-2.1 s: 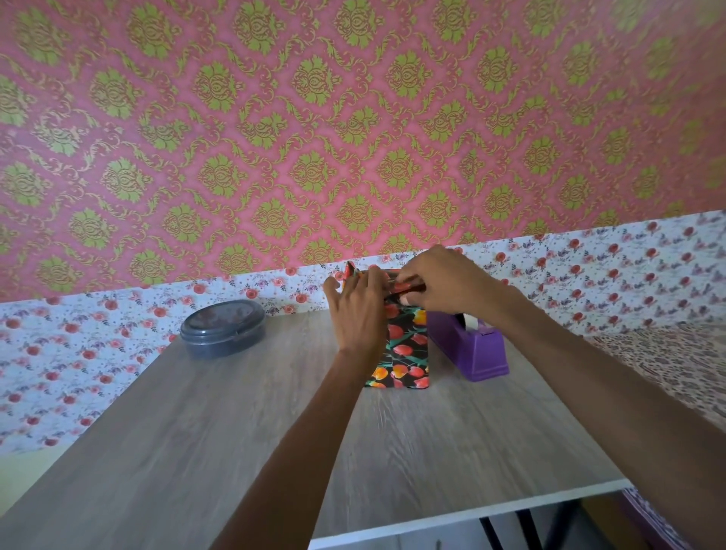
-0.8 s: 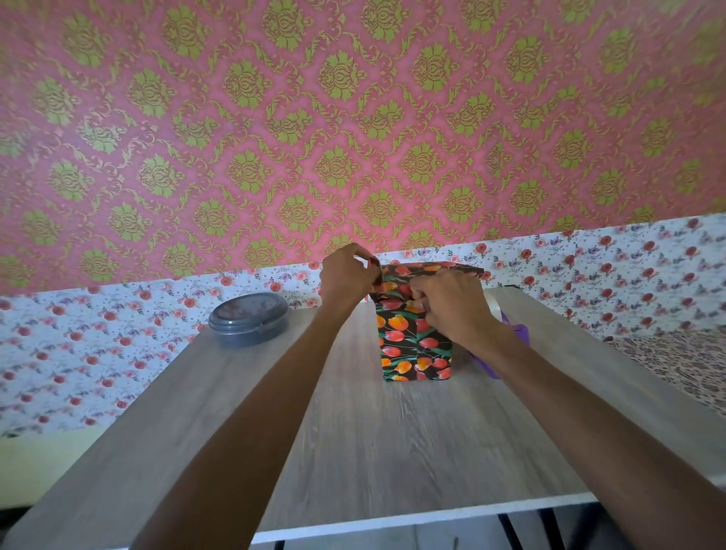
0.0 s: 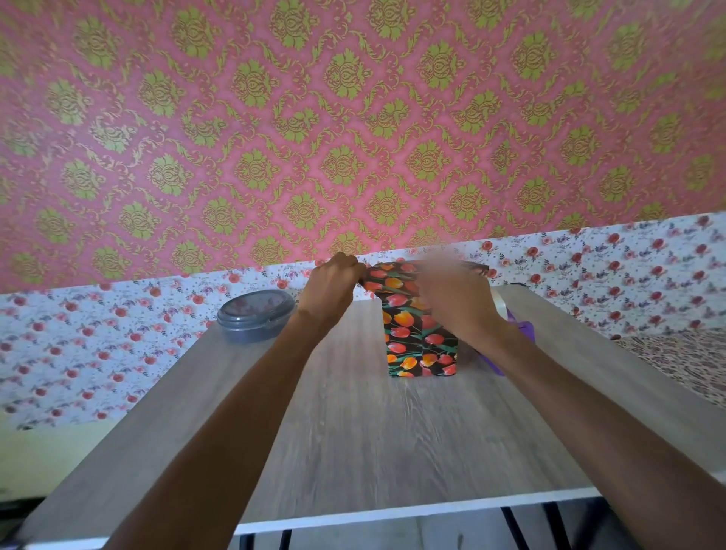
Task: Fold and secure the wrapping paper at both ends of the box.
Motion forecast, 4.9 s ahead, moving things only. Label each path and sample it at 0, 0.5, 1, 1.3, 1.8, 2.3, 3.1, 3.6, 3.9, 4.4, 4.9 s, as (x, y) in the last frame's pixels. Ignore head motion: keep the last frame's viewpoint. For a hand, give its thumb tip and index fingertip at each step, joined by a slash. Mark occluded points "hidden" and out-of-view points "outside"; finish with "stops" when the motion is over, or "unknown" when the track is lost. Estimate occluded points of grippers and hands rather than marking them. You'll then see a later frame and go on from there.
box wrapped in tulip-print paper: (419, 321) (419, 321) (423, 318) (428, 312) (434, 309) (433, 309) (433, 310) (433, 309) (430, 310) (421, 309) (419, 311)
piece of clear tape: hidden hidden hidden hidden hidden hidden hidden (522, 342) (471, 301) (431, 309) hidden
left hand: (344, 284)/(356, 284) (367, 275)/(383, 270) (405, 303)/(412, 294) (415, 308)/(425, 299) (420, 323)/(432, 319) (418, 322)/(430, 314) (416, 322)/(427, 313) (422, 317)/(426, 306) (424, 316)/(403, 272) (404, 322)/(401, 270) (403, 332)/(403, 275)
right hand: (432, 301)/(423, 292) (429, 298)/(425, 295) (450, 310)/(445, 299) (456, 306)/(450, 303) (511, 322)/(520, 327) (500, 320)/(505, 322) (516, 341)/(516, 338) (530, 343)/(531, 349) (473, 301)/(471, 299) (430, 300)/(471, 254) (425, 297)/(472, 268)

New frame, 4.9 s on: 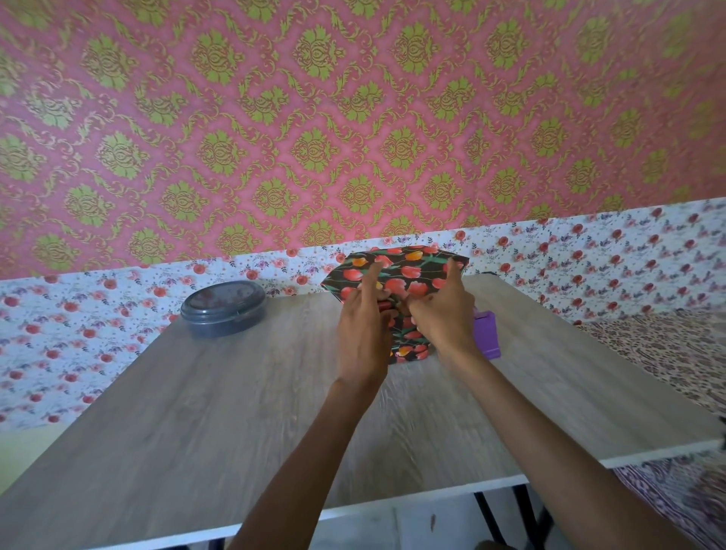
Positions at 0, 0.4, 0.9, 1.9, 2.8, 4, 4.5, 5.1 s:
box wrapped in tulip-print paper: (395, 301) (399, 300) (402, 300) (381, 306) (388, 340) (390, 344) (387, 342) (386, 338)
left hand: (378, 323)/(378, 264) (376, 328)/(389, 273) (378, 321)/(395, 280) (374, 262)/(353, 236) (377, 324)/(375, 320) (381, 329)/(415, 311) (371, 337)/(381, 317) (365, 351)/(373, 338)
right hand: (400, 287)/(448, 256) (411, 286)/(448, 267) (406, 299)/(453, 280) (408, 276)/(422, 255) (400, 325)/(407, 317) (411, 329)/(405, 324) (412, 332)/(403, 317) (411, 336)/(408, 336)

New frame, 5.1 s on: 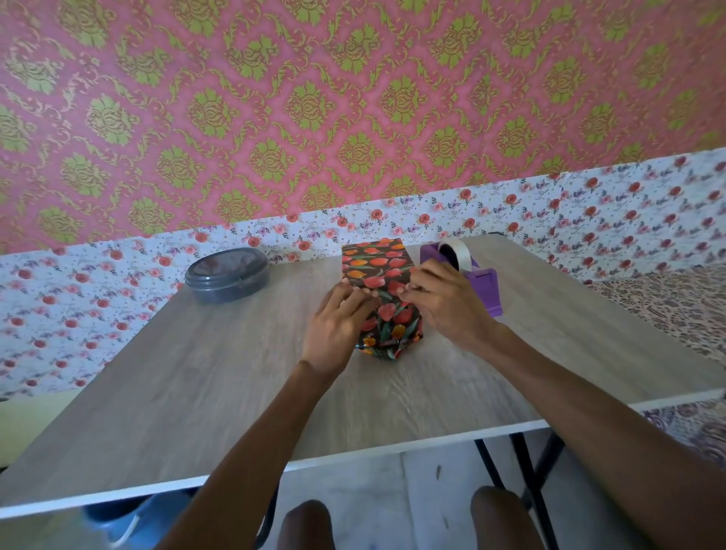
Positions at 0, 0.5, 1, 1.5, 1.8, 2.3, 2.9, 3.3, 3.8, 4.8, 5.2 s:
box wrapped in tulip-print paper: (383, 297) (381, 297) (382, 298) (381, 297) (382, 296) (394, 293) (400, 289) (400, 289) (401, 288) (401, 290) (393, 290)
piece of clear tape: hidden hidden hidden hidden hidden hidden hidden hidden hidden (468, 287) (415, 311)
left hand: (363, 310)/(370, 297) (386, 311)/(368, 270) (383, 306)/(368, 271) (376, 296)/(365, 268) (385, 312)/(366, 273) (400, 309)/(382, 267) stops
right hand: (409, 295)/(406, 294) (416, 293)/(404, 287) (396, 276)/(414, 264) (396, 296)/(416, 262) (390, 309)/(418, 262) (399, 304)/(430, 258) (470, 273)/(475, 274) (465, 269)/(471, 268) (477, 287)/(477, 285) (473, 287)/(469, 286) (415, 306)/(415, 238)

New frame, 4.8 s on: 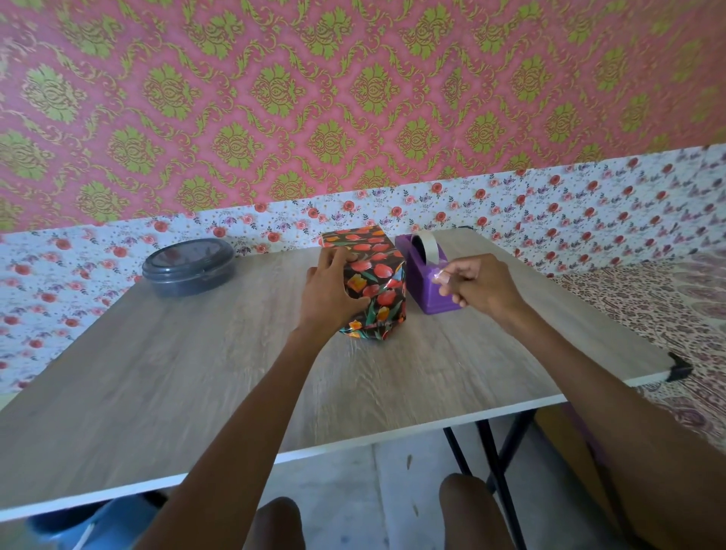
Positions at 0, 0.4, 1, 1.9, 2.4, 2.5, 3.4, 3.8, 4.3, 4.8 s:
box wrapped in tulip-print paper: (371, 281) (362, 282) (358, 281) (362, 279) (356, 272) (351, 274) (345, 282) (343, 286) (337, 290) (337, 291)
piece of clear tape: (437, 278) (384, 303) hidden hidden hidden hidden hidden hidden hidden hidden
left hand: (374, 296)/(351, 256) (369, 297)/(350, 259) (361, 311)/(351, 260) (360, 306)/(346, 259) (357, 282)/(322, 274) (348, 280)/(316, 288) (326, 276)/(311, 261) (345, 281)/(330, 243) (341, 288)/(339, 267) (336, 283)/(323, 278)
right hand: (441, 278)/(438, 278) (385, 297)/(385, 228) (374, 296)/(360, 226) (369, 296)/(385, 241) (372, 273)/(385, 240) (360, 272)/(360, 246) (375, 290)/(384, 284) (354, 268)/(348, 250) (349, 289)/(354, 277) (346, 286)/(349, 276)

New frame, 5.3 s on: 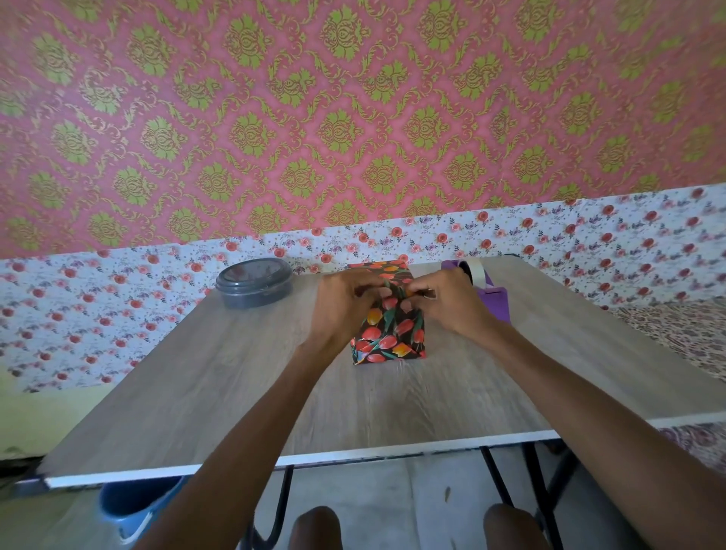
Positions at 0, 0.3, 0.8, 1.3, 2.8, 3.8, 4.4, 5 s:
left hand: (380, 287)/(388, 285) (374, 277)/(382, 275) (371, 291)/(359, 302) (374, 301)/(369, 287) (361, 327)/(369, 311) (362, 318)/(349, 319) (377, 308)/(356, 319) (378, 303)/(337, 283)
right hand: (399, 302)/(407, 301) (404, 292)/(404, 293) (400, 286)/(407, 300) (396, 305)/(405, 295) (421, 307)/(400, 311) (417, 319)/(403, 318) (421, 318)/(406, 319) (425, 314)/(409, 314)

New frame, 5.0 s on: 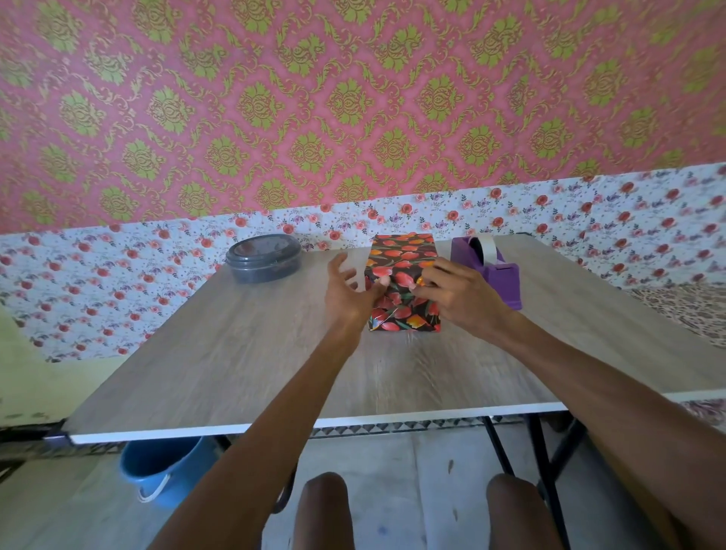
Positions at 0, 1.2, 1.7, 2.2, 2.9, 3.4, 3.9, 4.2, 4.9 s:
box wrapped in tulip-print paper: (403, 282) (405, 279) (406, 279) (411, 278) (433, 275) (433, 274) (432, 274) (432, 274) (426, 274)
piece of clear tape: hidden hidden hidden hidden hidden hidden hidden (518, 287) (441, 304)
left hand: (388, 277)/(347, 257) (399, 297)/(385, 258) (398, 282)/(385, 255) (412, 293)/(392, 254) (440, 296)/(414, 255) (440, 296)/(414, 256) (434, 295)/(413, 254) stops
right hand: (434, 288)/(419, 288) (404, 287)/(436, 247) (404, 297)/(440, 246) (412, 297)/(447, 246) (508, 250)/(513, 269) (497, 258)/(498, 257) (508, 276)/(509, 272) (515, 288)/(526, 287) (438, 303)/(437, 242)

